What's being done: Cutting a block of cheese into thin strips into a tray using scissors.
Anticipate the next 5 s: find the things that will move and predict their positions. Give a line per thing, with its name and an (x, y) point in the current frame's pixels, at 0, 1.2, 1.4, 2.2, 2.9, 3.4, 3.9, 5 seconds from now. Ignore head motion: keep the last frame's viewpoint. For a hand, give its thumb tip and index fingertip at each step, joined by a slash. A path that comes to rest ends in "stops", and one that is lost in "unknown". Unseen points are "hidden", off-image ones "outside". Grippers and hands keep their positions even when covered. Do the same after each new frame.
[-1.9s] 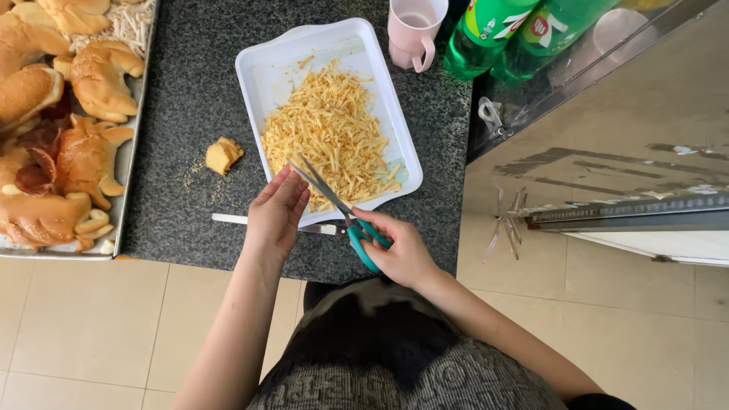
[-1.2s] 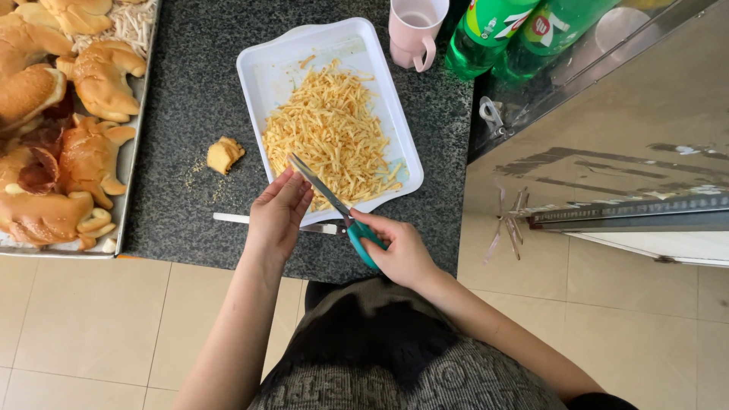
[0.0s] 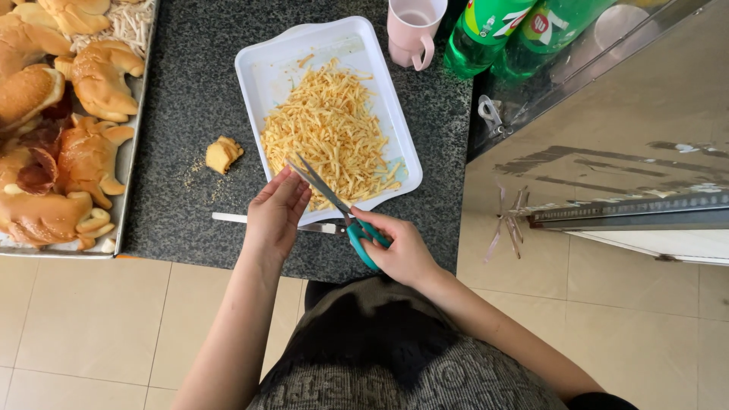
teal-handled scissors: (346, 212) (346, 214) (348, 214) (367, 197) (370, 199) (367, 201) (353, 211) (352, 214)
yellow cheese slice: (219, 156) (219, 156) (219, 156) (219, 156) (219, 158) (205, 164) (270, 178) (294, 176)
left hand: (289, 176)/(293, 169) (289, 175)/(299, 170) (289, 174)/(299, 171) (321, 186)/(308, 164) (234, 166)/(208, 143) (196, 166)/(198, 164) (276, 179)/(275, 168) (288, 170)/(295, 169)
right hand: (359, 241)/(351, 210) (359, 241)/(349, 210) (363, 240)/(352, 210) (369, 227)/(373, 199) (375, 228)/(376, 204) (371, 228)/(373, 203) (360, 239)/(359, 212) (361, 239)/(355, 212)

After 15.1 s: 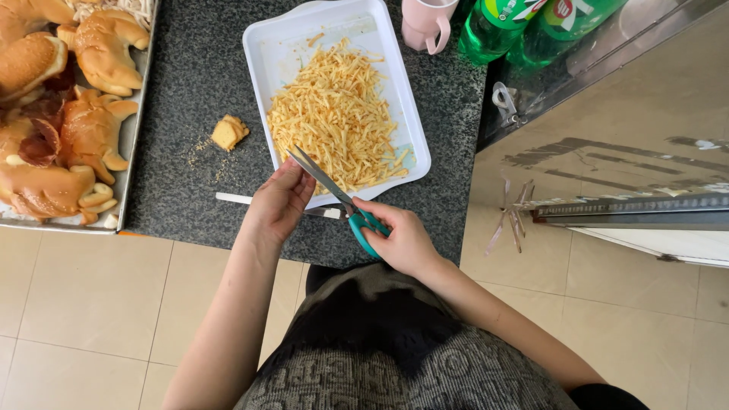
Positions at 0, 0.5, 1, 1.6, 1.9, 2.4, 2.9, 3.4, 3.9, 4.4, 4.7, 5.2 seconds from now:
teal-handled scissors: (347, 203) (348, 202) (348, 201) (360, 191) (369, 183) (368, 188) (367, 189) (364, 192) stops
yellow cheese slice: (227, 134) (227, 134) (227, 134) (227, 134) (227, 134) (227, 134) (220, 136) (227, 134) (303, 148) (306, 148) stops
left hand: (293, 163)/(300, 158) (291, 165)/(297, 156) (290, 163)/(295, 156) (297, 165)/(299, 154) (314, 160)/(306, 146) (245, 140)/(228, 125) (234, 140)/(214, 129) (210, 138)/(223, 140) (291, 150)/(296, 150) stops
right hand: (362, 231)/(354, 199) (360, 229)/(353, 199) (358, 228)/(353, 198) (369, 220)/(367, 187) (375, 216)/(376, 186) (378, 222)/(376, 190) (377, 222)/(376, 192) (370, 224)/(370, 196) (363, 222)/(358, 197) (365, 220)/(361, 193) stops

